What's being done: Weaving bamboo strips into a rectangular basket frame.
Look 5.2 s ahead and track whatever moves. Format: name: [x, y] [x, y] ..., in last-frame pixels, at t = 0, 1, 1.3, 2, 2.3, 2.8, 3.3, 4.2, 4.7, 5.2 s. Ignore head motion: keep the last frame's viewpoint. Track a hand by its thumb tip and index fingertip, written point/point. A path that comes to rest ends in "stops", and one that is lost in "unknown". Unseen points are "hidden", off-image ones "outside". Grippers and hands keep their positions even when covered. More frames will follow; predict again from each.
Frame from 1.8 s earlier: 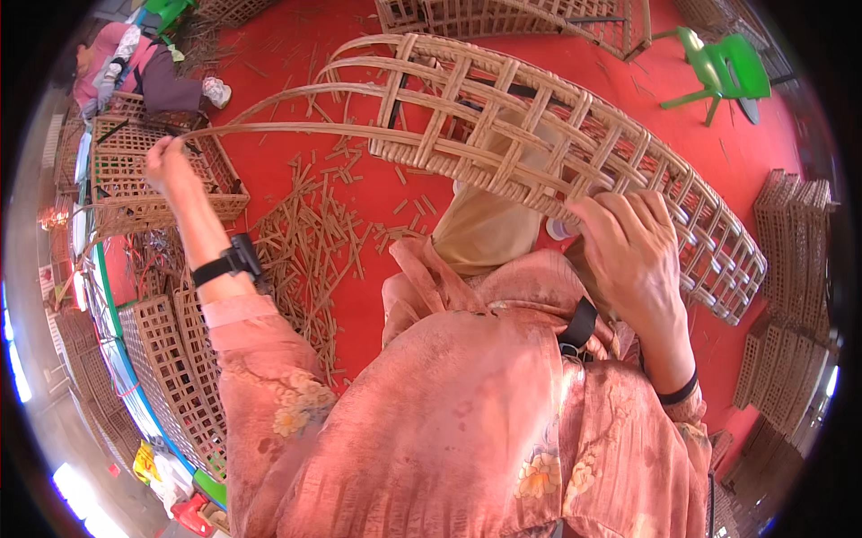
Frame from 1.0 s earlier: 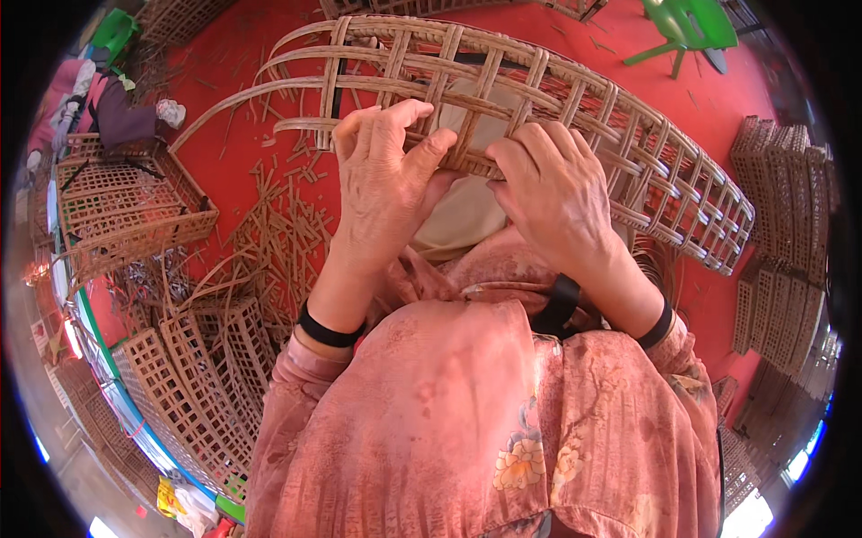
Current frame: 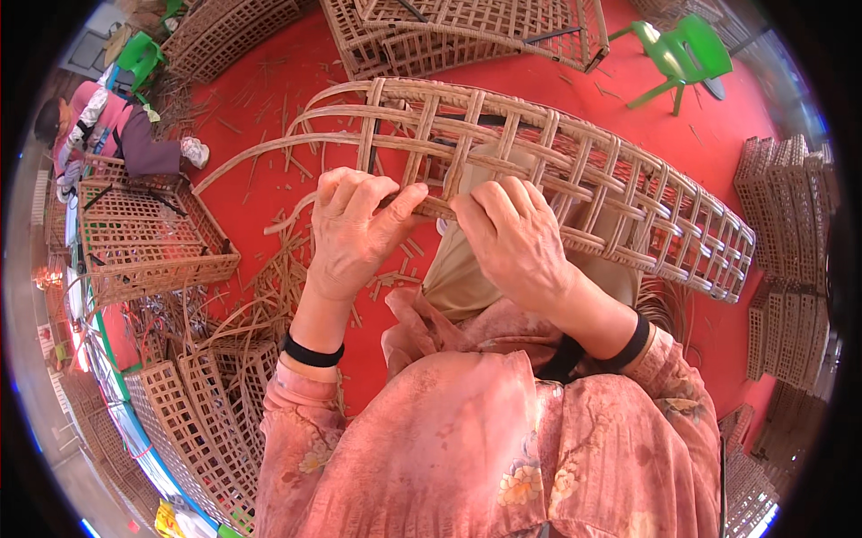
woven basket with loose strip ends: [545, 168] [572, 121] [564, 119] [563, 111] [535, 110] [381, 127] [314, 194] [330, 177] [191, 286] [131, 505]
left hand: [412, 216]/[429, 190] [447, 109]/[448, 85] [457, 105]/[457, 78] [471, 110]/[457, 75] [409, 165]/[385, 130] [243, 269]/[217, 260] [208, 326]/[189, 321] [225, 315]/[207, 309] unknown
right hand: [473, 231]/[469, 207] [471, 108]/[470, 89] [485, 101]/[478, 83] [748, 227]/[739, 219] [756, 204]/[743, 188] [666, 64]/[668, 42] [491, 22]/[487, 17] [513, 58]/[490, 68] [363, 81]/[342, 98] [37, 332]/[51, 348]

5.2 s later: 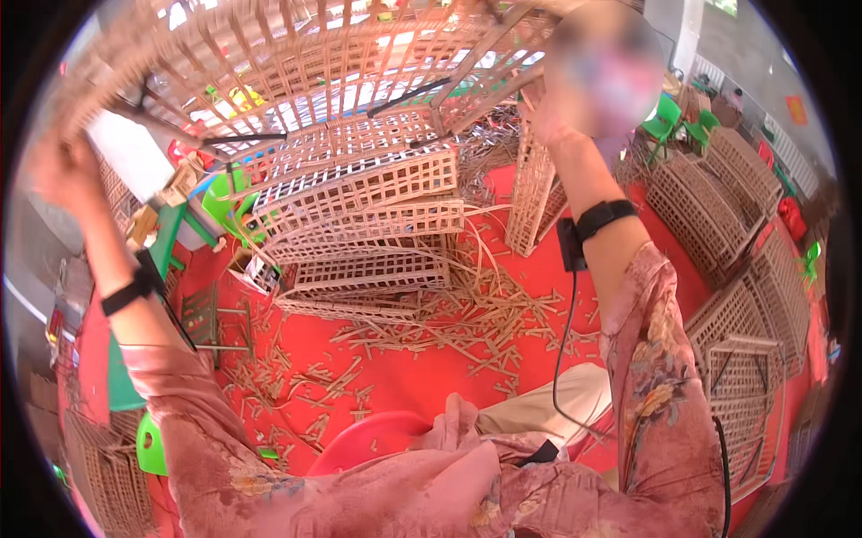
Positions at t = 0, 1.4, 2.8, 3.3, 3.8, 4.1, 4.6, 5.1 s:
woven basket with loose strip ends: [323, 74] [456, 144] stops
woven basket frame with open slatted sides: [741, 410] [741, 410] [726, 411] [720, 407] [709, 450] [693, 503] [635, 511] [658, 492]
right hand: [571, 66]/[536, 65] [674, 400]/[668, 401] [635, 418]/[630, 418] [698, 503]/[695, 506] [690, 537]/[688, 534] outside unknown

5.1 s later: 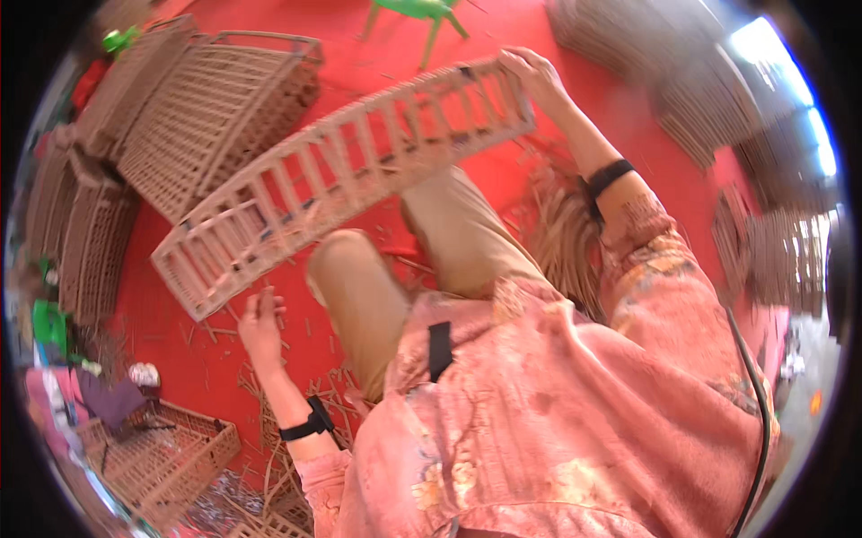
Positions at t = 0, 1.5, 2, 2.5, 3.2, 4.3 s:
woven basket frame with open slatted sides: [337, 175] [337, 144] [359, 161] [352, 150] [338, 152] [338, 152]
long bamboo strip: hidden [542, 265] [571, 220] [540, 32] [505, 174] [490, 259]
left hand: [267, 292]/[269, 286] [294, 192]/[276, 199] [350, 206]/[330, 184] [355, 187]/[338, 172] [246, 170]/[258, 125] [477, 239]/[481, 255]
right hand: [505, 61]/[501, 55] [546, 247]/[548, 256] [603, 186]/[600, 184] [749, 53]/[724, 14] [554, 148]/[543, 133] [509, 250]/[500, 256]

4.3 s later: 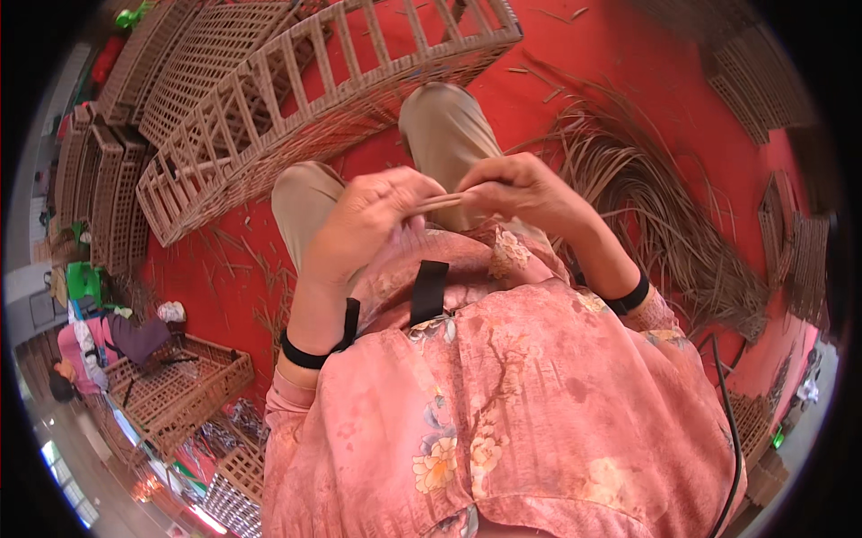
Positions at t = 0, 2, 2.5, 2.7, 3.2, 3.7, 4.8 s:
long bamboo strip: [444, 202] [486, 218] [484, 217] [477, 213] [487, 175] [510, 96] [501, 21]
right hand: [465, 192]/[462, 199] [445, 220]/[443, 223] [447, 216]/[443, 216] [448, 214]/[441, 213] [488, 177]/[479, 176] [520, 102]/[515, 99] [509, 19]/[515, 22]

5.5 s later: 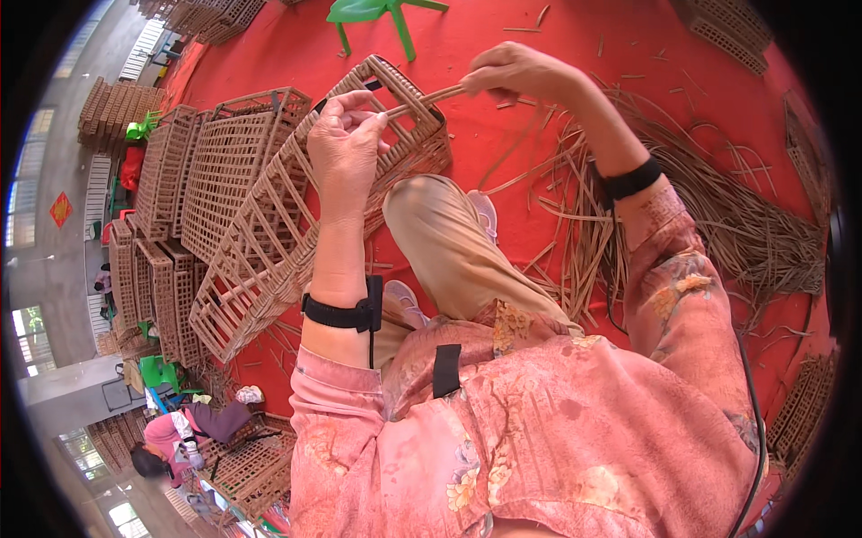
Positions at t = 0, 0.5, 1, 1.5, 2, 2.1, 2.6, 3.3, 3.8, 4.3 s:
woven basket frame with open slatted sides: [303, 208] [303, 208] [303, 208] [296, 207] [293, 216] [291, 220] [287, 224] [278, 234] stops
long bamboo strip: [442, 94] [436, 92] [417, 101] [419, 99] [402, 125] [398, 127] [391, 132] [364, 154] [360, 158] [349, 167]
left hand: [387, 112]/[374, 97] [368, 131]/[366, 127] [355, 138]/[346, 124] [331, 169]/[331, 161] [320, 191]/[309, 164] [321, 191]/[313, 164] [306, 207]/[308, 198] [285, 228]/[277, 215] [277, 245]/[276, 239] [278, 259]/[264, 236]
right hand: [461, 84]/[470, 93] [469, 74]/[475, 79] [450, 83]/[455, 87] [480, 76]/[478, 81] [465, 80]/[467, 83] [466, 82]/[468, 86] [477, 70]/[482, 74] [459, 84]/[465, 87] [483, 72]/[484, 73] [476, 81]/[476, 83]

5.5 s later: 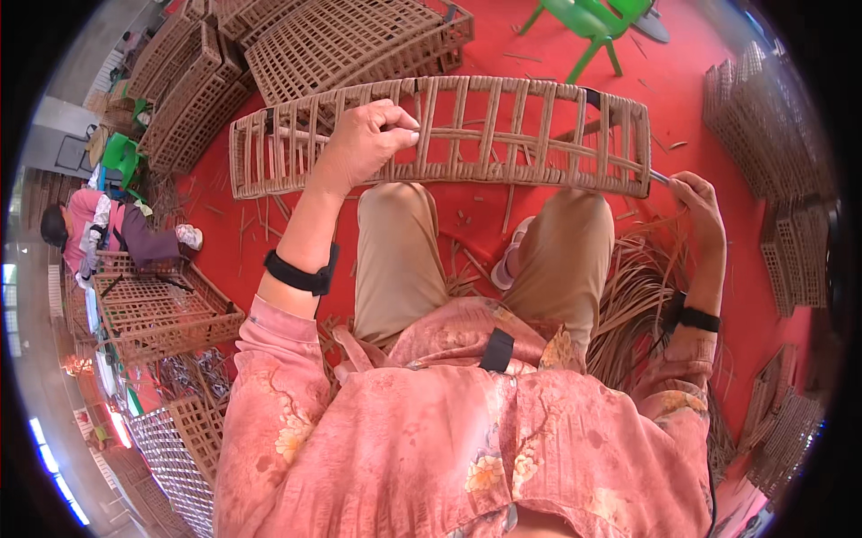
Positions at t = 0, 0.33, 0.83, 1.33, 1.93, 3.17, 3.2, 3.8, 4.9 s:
woven basket frame with open slatted sides: [442, 134] [441, 137] [437, 136] [436, 137] [429, 137] stops
long bamboo strip: [545, 141] [529, 140] [527, 138] [515, 136] [506, 137] [483, 136] [483, 136] [469, 131] [445, 133]
left hand: [409, 138]/[409, 134] [374, 139]/[373, 139] [368, 142]/[374, 132] [353, 144]/[357, 121] [346, 142]/[350, 136] [309, 143]/[312, 129] [309, 142]/[311, 129] [297, 146]/[300, 135] [265, 157]/[267, 146]

